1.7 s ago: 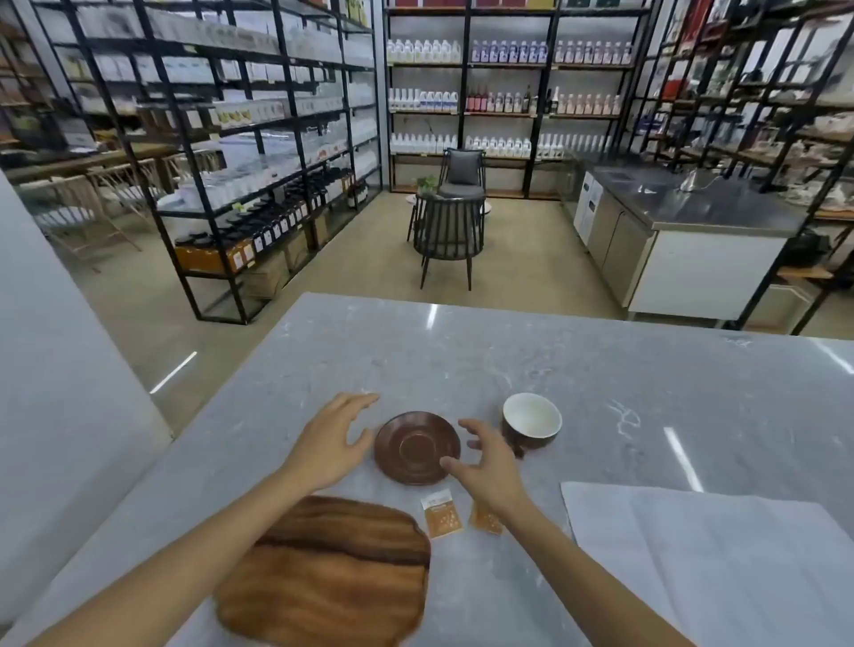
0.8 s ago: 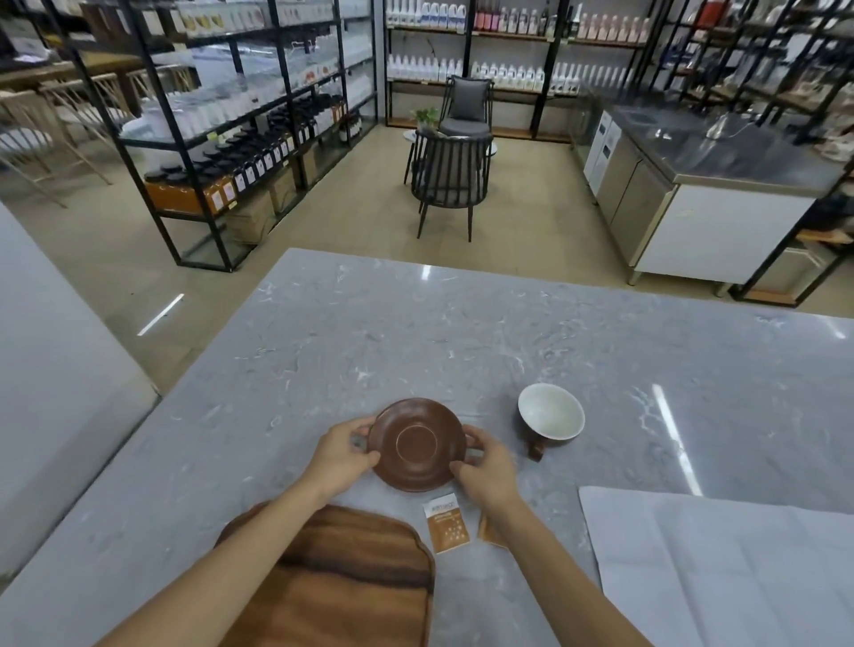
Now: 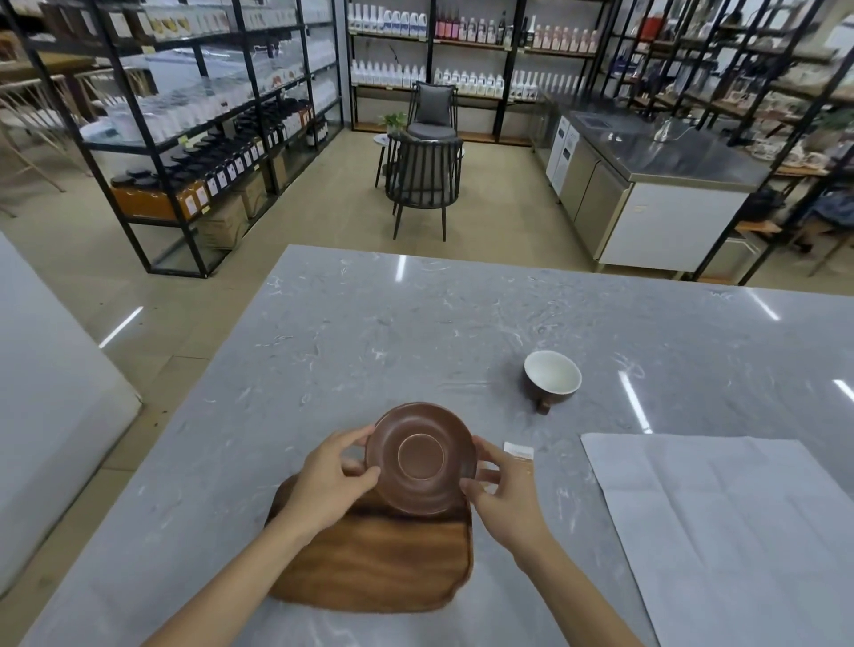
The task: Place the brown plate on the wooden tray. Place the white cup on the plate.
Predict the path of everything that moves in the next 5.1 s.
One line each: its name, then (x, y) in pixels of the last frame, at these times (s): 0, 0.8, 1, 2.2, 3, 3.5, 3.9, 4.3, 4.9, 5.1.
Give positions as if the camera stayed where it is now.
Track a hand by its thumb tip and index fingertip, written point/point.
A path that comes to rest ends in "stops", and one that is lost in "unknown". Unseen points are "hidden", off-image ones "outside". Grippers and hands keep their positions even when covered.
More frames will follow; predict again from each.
brown saucer plate: (420, 458) (391, 526) (390, 527) (383, 523) stops
brown cup with white interior: (551, 378) (551, 378) (551, 378) (551, 378) (551, 378) (551, 375) (551, 376) (546, 374) (503, 388) (480, 408)
left hand: (378, 469)/(375, 424) (353, 549)/(340, 492) (372, 589)/(335, 497) (360, 584)/(326, 503) (474, 394)/(478, 374) (533, 383)/(534, 350) (534, 388)/(535, 354) (533, 387)/(533, 348) (491, 407)/(484, 356) (466, 430)/(458, 373)
right hand: (469, 486)/(460, 441) (426, 562)/(433, 515) (395, 593)/(433, 517) (384, 589)/(433, 516) (554, 433)/(546, 428) (547, 392)/(527, 401) (538, 400)/(528, 403) (535, 401)/(527, 404) (496, 424)/(487, 438) (472, 450)/(461, 467)

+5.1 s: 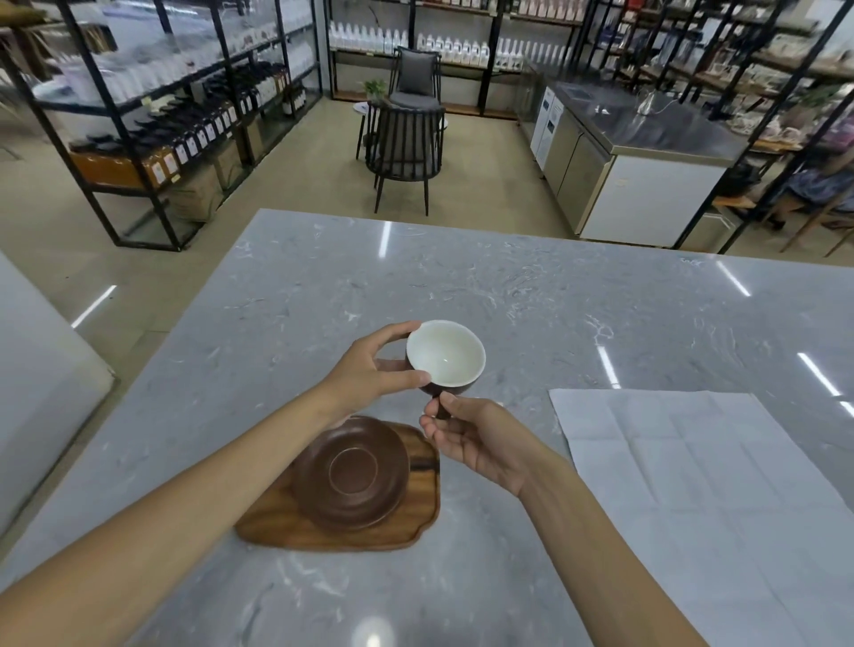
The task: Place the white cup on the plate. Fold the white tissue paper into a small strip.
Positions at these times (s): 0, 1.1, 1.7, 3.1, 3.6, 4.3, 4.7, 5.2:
brown cup with white interior: (446, 356) (346, 461) stops
white tissue paper: (701, 504) (701, 504) (701, 504) (701, 504) (701, 504) (680, 490) (672, 479) (664, 454)
left hand: (430, 376)/(424, 322) (328, 492)/(328, 427) (329, 494)/(327, 426) (356, 497)/(362, 439) outside/(645, 623) (690, 634)/(694, 633) (644, 554)/(658, 567) (611, 425)/(640, 449)
right hand: (437, 395)/(424, 410) (341, 509)/(316, 528) (373, 481)/(375, 442) (459, 534)/(470, 500) (682, 621)/(673, 591) outside/(752, 617) outside outside

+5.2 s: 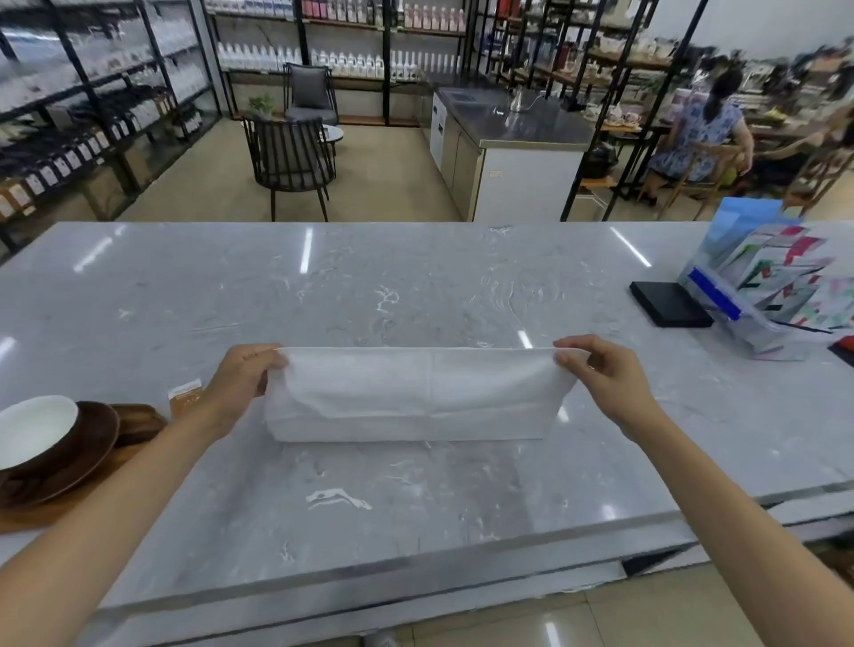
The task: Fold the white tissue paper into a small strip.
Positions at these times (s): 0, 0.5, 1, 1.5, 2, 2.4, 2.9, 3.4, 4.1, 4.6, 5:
white tissue paper: (420, 394) (419, 405) (419, 422) (421, 422) (420, 421) (414, 406) (404, 351) (425, 310) (423, 411) stops
left hand: (285, 361)/(285, 374) (313, 351)/(313, 354) (315, 353)/(318, 351) (311, 349)/(316, 341) (315, 352)/(317, 346) (319, 336)/(319, 334) (296, 303)/(297, 296) (303, 271)/(313, 262) (310, 350)/(315, 346) (372, 360)/(369, 349) (357, 397)/(341, 373)
right hand: (560, 355)/(556, 348) (518, 338)/(517, 330) (509, 352)/(507, 350) (511, 354)/(510, 347) (513, 353)/(514, 349) (506, 334)/(506, 335) (517, 284)/(514, 284) (545, 254)/(538, 253) (525, 330)/(527, 325) (429, 366)/(430, 348) (478, 383)/(478, 358)

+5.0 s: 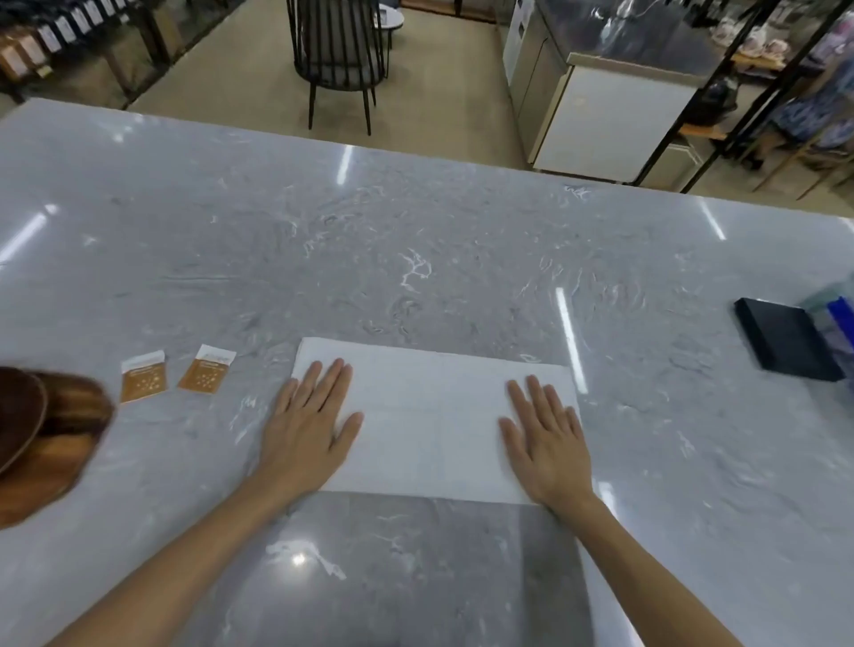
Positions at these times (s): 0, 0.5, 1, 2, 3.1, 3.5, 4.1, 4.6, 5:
white tissue paper: (434, 423) (436, 425) (455, 413) (490, 472) (558, 514) (527, 436) (461, 394) stops
left hand: (353, 413)/(339, 373) (374, 472)/(355, 439) (398, 440)/(366, 396) outside/(477, 630) (472, 601)/(476, 597) (422, 404)/(429, 391) (390, 336)/(386, 334) (402, 336)/(397, 319) (460, 364)/(454, 329)
right hand: (511, 422)/(518, 384) (544, 427)/(547, 393) (575, 448)/(559, 418) outside/(534, 623) (668, 584)/(659, 579) (618, 396)/(622, 390) (507, 327)/(509, 320) (506, 342)/(516, 323) (498, 406)/(513, 366)

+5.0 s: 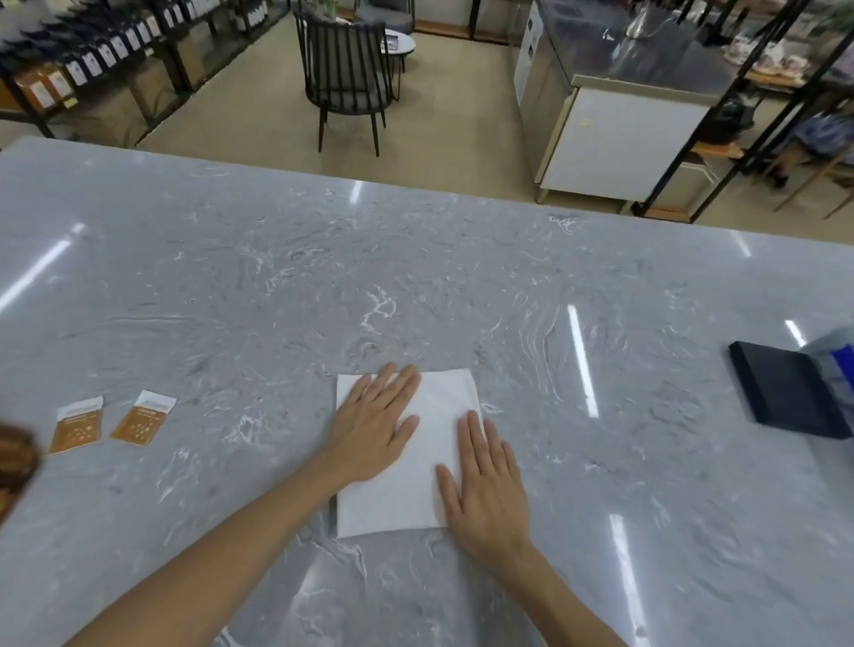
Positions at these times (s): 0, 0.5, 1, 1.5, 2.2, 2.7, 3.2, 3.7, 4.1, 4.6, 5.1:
white tissue paper: (408, 452) (409, 456) (413, 450) (418, 448) (415, 460) (423, 452) (407, 379) (383, 412) (357, 547) (354, 520) (351, 517)
left hand: (411, 417)/(410, 376) (370, 420)/(365, 376) (401, 474)/(392, 419) (381, 426)/(376, 380) (453, 389)/(478, 396) (440, 374)/(444, 369) (346, 308)/(349, 308) (291, 455)/(306, 445) (261, 630)/(280, 617) (275, 503)/(270, 497) (287, 503)/(276, 478)
right hand: (447, 466)/(468, 420) (462, 476)/(486, 430) (440, 411)/(461, 375) (461, 417)/(475, 379) (462, 492)/(499, 476) (498, 467)/(508, 477) (474, 338)/(483, 334) (465, 420)/(462, 408) (459, 592)/(448, 583) (430, 462)/(432, 434) (407, 476)/(412, 445)

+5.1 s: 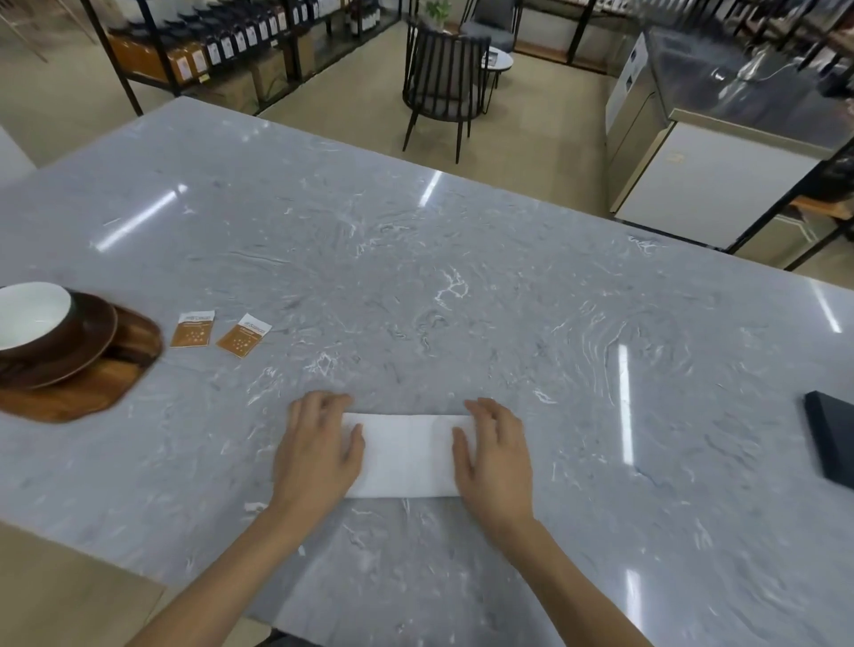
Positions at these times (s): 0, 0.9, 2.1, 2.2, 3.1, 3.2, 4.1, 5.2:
white tissue paper: (406, 455) (407, 457) (415, 495) (414, 496) (413, 499) (419, 487) (416, 492) (410, 494)
left hand: (354, 429)/(348, 406) (391, 449)/(366, 394) (381, 469)/(376, 437) (398, 459)/(396, 407) (405, 434)/(414, 414) (407, 425)/(410, 417) (389, 538)/(396, 505) (396, 490)/(403, 425)
right hand: (462, 432)/(469, 407) (433, 455)/(457, 404) (455, 449)/(476, 409) (448, 460)/(480, 408) (450, 443)/(463, 426) (452, 432)/(456, 421) (436, 541)/(433, 516) (423, 499)/(445, 437)

